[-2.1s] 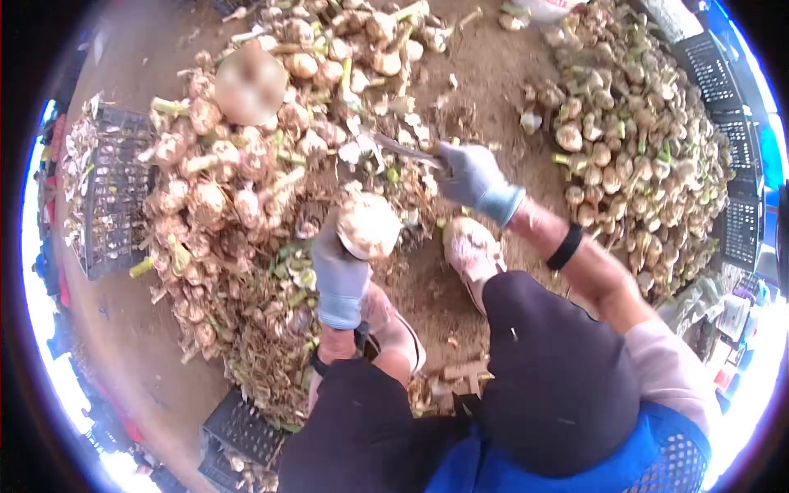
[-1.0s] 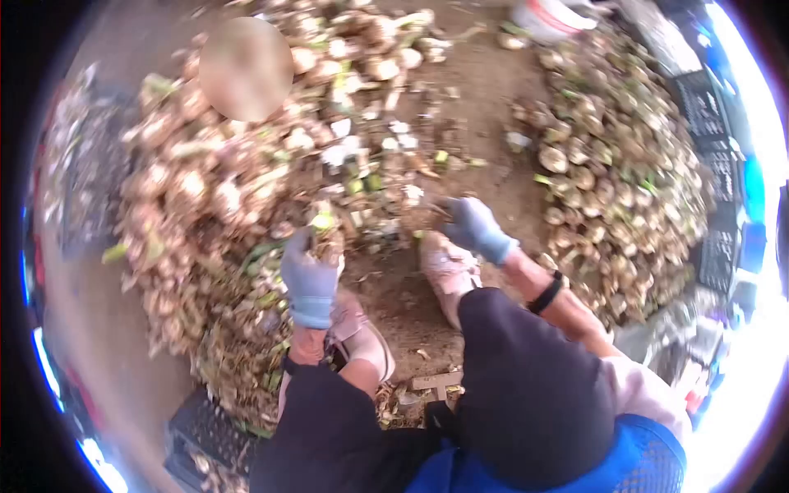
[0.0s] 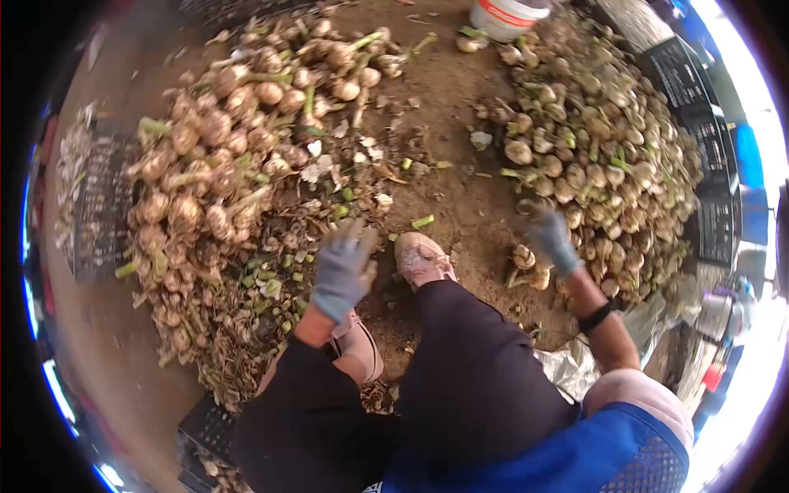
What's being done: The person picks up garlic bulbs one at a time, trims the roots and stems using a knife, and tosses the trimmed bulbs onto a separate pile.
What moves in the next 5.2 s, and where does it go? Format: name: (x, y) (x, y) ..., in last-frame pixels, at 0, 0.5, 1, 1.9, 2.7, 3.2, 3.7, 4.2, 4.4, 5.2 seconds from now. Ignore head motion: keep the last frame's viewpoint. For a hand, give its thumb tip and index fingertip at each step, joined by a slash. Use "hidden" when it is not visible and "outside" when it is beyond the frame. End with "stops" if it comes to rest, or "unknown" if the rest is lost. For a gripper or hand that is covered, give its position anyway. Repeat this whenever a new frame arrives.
curved knife: (485, 180) (409, 170) (344, 201) (426, 115) (294, 245) (285, 267) (366, 184) (292, 263) (391, 208) (305, 230)
garlic bulb: (218, 222) (218, 222) (215, 216) (241, 268) (293, 238) (299, 247) (295, 271) (312, 246) (305, 258) (310, 258)
left hand: (369, 263)/(372, 229) (308, 239)/(308, 236) (232, 207)/(200, 220) (250, 274)/(246, 253) (302, 254)/(300, 234) (303, 252)/(305, 240) (295, 272)/(295, 252) (300, 260)/(303, 241) (303, 258)/(303, 241) (313, 238)/(310, 236)
right hand: (520, 220)/(521, 208) (420, 179)/(421, 160) (380, 212)/(367, 190) (432, 136)/(443, 133) (333, 253)/(328, 229) (329, 263)/(327, 241) (395, 191)/(396, 188) (335, 254)/(333, 240) (383, 220)/(385, 214) (346, 240)/(336, 222)

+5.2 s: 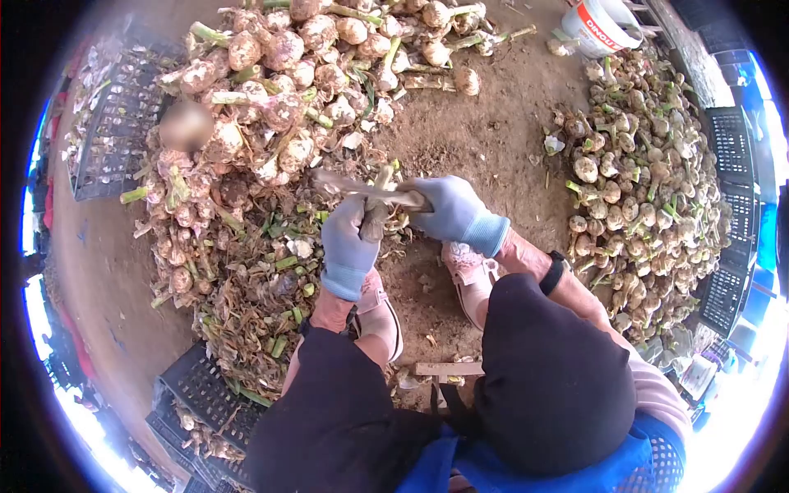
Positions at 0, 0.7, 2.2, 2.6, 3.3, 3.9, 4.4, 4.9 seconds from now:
curved knife: (370, 191) hidden (356, 205) (351, 225) (431, 139) (405, 187) (629, 131) (487, 111)
garlic bulb: (282, 111) (282, 111) (354, 212) (367, 207) (405, 187) (344, 223) (630, 167) hidden
left hand: (381, 203)/(375, 200) (261, 159)/(267, 167) (355, 207)/(355, 196) (368, 223)/(370, 202) (375, 197)/(362, 180) (349, 204)/(342, 204) (359, 207)/(349, 185) (366, 213)/(374, 226)
right hand: (416, 214)/(407, 191) (691, 204)/(696, 200) (409, 206)/(395, 176) (404, 210)/(387, 179) (408, 179)/(400, 188) (442, 206)/(436, 186) (639, 185)/(644, 178) (507, 138)/(513, 123)

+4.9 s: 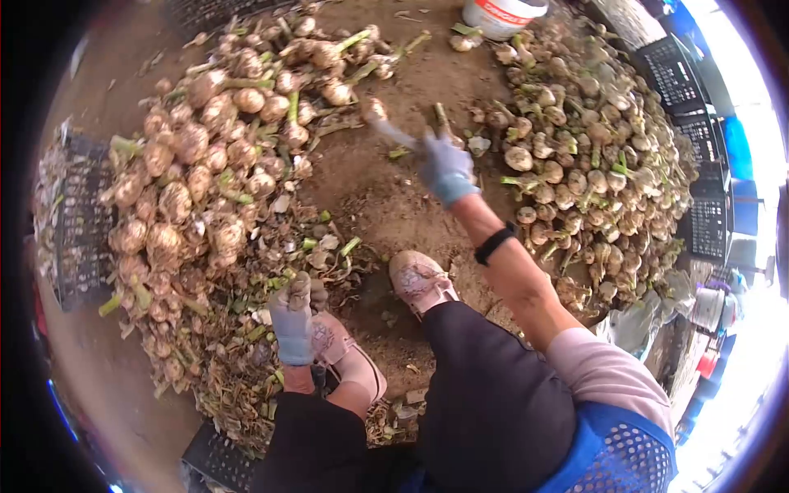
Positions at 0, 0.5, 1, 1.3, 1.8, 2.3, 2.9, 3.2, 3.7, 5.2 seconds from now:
curved knife: (397, 136) (296, 197) (286, 283) (279, 297) (397, 200) (307, 212) (343, 209) (591, 159) (285, 219) (301, 297)
garlic bulb: (451, 142) (308, 253) (295, 257) (295, 269) (295, 286) (313, 273) (334, 258) hidden hidden hidden
garlic bulb: (227, 237) (227, 237) (227, 237) (227, 237) (227, 237) (227, 237) (227, 237) (227, 237) (296, 262) (307, 265)
left hand: (302, 275)/(314, 285) (308, 260)/(288, 222) (302, 280)/(290, 252) (300, 287)/(302, 266) (296, 281)/(289, 274) (286, 258)/(307, 248) (341, 265)/(328, 254) (235, 249)/(217, 255) (299, 259)/(286, 249) (302, 278)/(299, 259)
right hand: (424, 156)/(427, 139) (304, 240)/(322, 259) (333, 274)/(323, 249) (330, 279)/(324, 261) (403, 218)/(406, 212) (314, 263)/(313, 269) (355, 255)/(350, 233) (609, 174)/(613, 161) (301, 267)/(293, 245) (354, 282)/(348, 262)

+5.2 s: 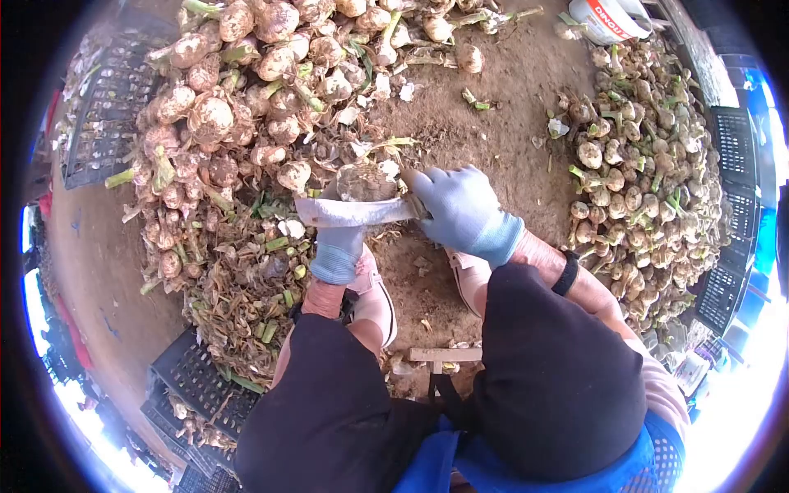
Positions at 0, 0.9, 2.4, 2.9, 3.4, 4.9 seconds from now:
curved knife: (357, 212) (406, 179) (620, 185) (380, 178) (330, 215) (381, 163)
garlic bulb: (365, 184) (385, 206) hidden hidden hidden hidden
garlic bulb: (293, 175) (293, 175) (289, 179) (311, 185) (346, 193) (395, 196)
left hand: (364, 192)/(364, 172) (373, 210)/(389, 194) (310, 181)/(283, 168) (321, 199)/(292, 170) (349, 223)/(357, 197) (403, 197)/(400, 176)
right hand: (422, 213)/(423, 189) (421, 184)/(421, 172) (643, 201)/(642, 189) (420, 184)/(409, 155) (396, 205)/(380, 177) (414, 196)/(405, 157)

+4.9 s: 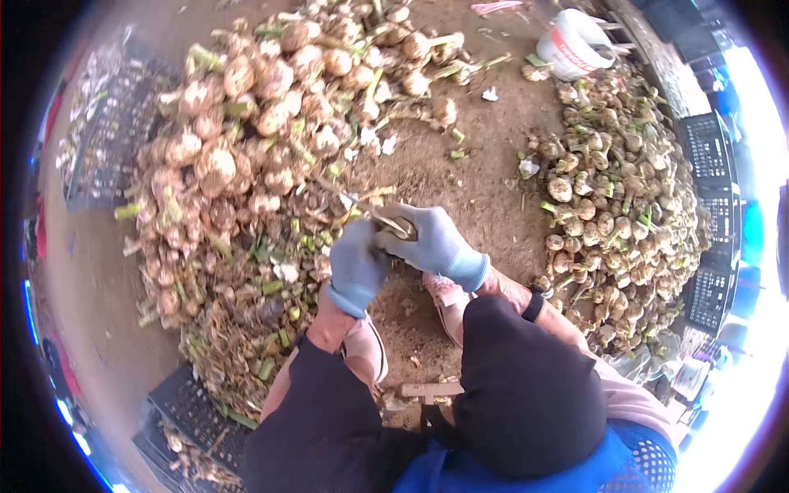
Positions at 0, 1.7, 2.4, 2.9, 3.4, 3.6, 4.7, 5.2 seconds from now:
curved knife: (367, 212) (388, 199) (457, 207) (393, 211) (410, 215) (576, 205) (318, 248) (361, 220)
garlic bulb: (215, 168) (348, 254) (340, 238) (342, 241) (390, 239) hidden hidden hidden
garlic bulb: hidden hidden hidden hidden hidden hidden (336, 232) (344, 250)
left hand: (388, 242)/(384, 223) (354, 251)/(353, 234) (340, 238)/(338, 217) (355, 229)/(357, 224) (394, 237)/(395, 221) (295, 236)/(301, 206) (338, 245)/(334, 222) (347, 246)/(355, 240)
right hand: (396, 240)/(387, 206) (430, 205)/(428, 198) (442, 218)/(447, 207) (383, 229)/(386, 218) (407, 234)/(405, 204) (592, 211)/(594, 201) (376, 239)/(367, 213) (407, 223)/(407, 213)

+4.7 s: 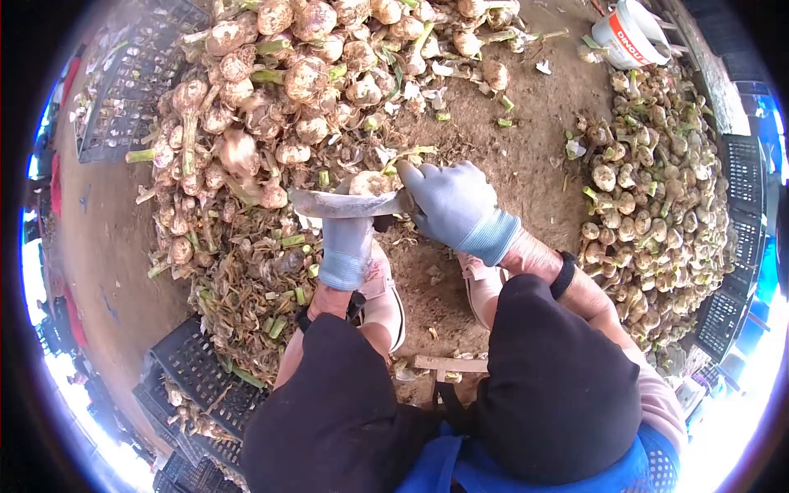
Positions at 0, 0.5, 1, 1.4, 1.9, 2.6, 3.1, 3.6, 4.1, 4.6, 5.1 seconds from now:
curved knife: (350, 205) (399, 178) (457, 133) (374, 187) (476, 198) (462, 114) (362, 220) (381, 220) (380, 208) (371, 221) (485, 171)
garlic bulb: (371, 189) (380, 209) (430, 182) (388, 213) (436, 203) hidden hidden hidden hidden hidden hidden
garlic bulb: hidden (304, 183) (304, 183) (304, 183) (304, 183) (383, 167) (375, 190) (394, 200) (381, 193) (389, 200) (385, 204)
left hand: (372, 203)/(370, 177) (385, 205)/(394, 200) (387, 182)/(381, 166) (396, 202)/(395, 183) (429, 192)/(422, 164) (384, 190)/(371, 157) (379, 199)/(371, 167) (400, 214)/(394, 188) (359, 204)/(357, 180) (373, 220)/(376, 198) (389, 206)/(388, 184)
right hand: (415, 201)/(409, 171) (449, 187)/(450, 177) (445, 161)/(426, 183) (429, 202)/(424, 187) (518, 198)/(517, 175) (450, 179)/(439, 152) (421, 216)/(421, 191) (439, 204)/(439, 189) (432, 218)/(421, 184) (428, 221)/(421, 199) (465, 186)/(466, 169)

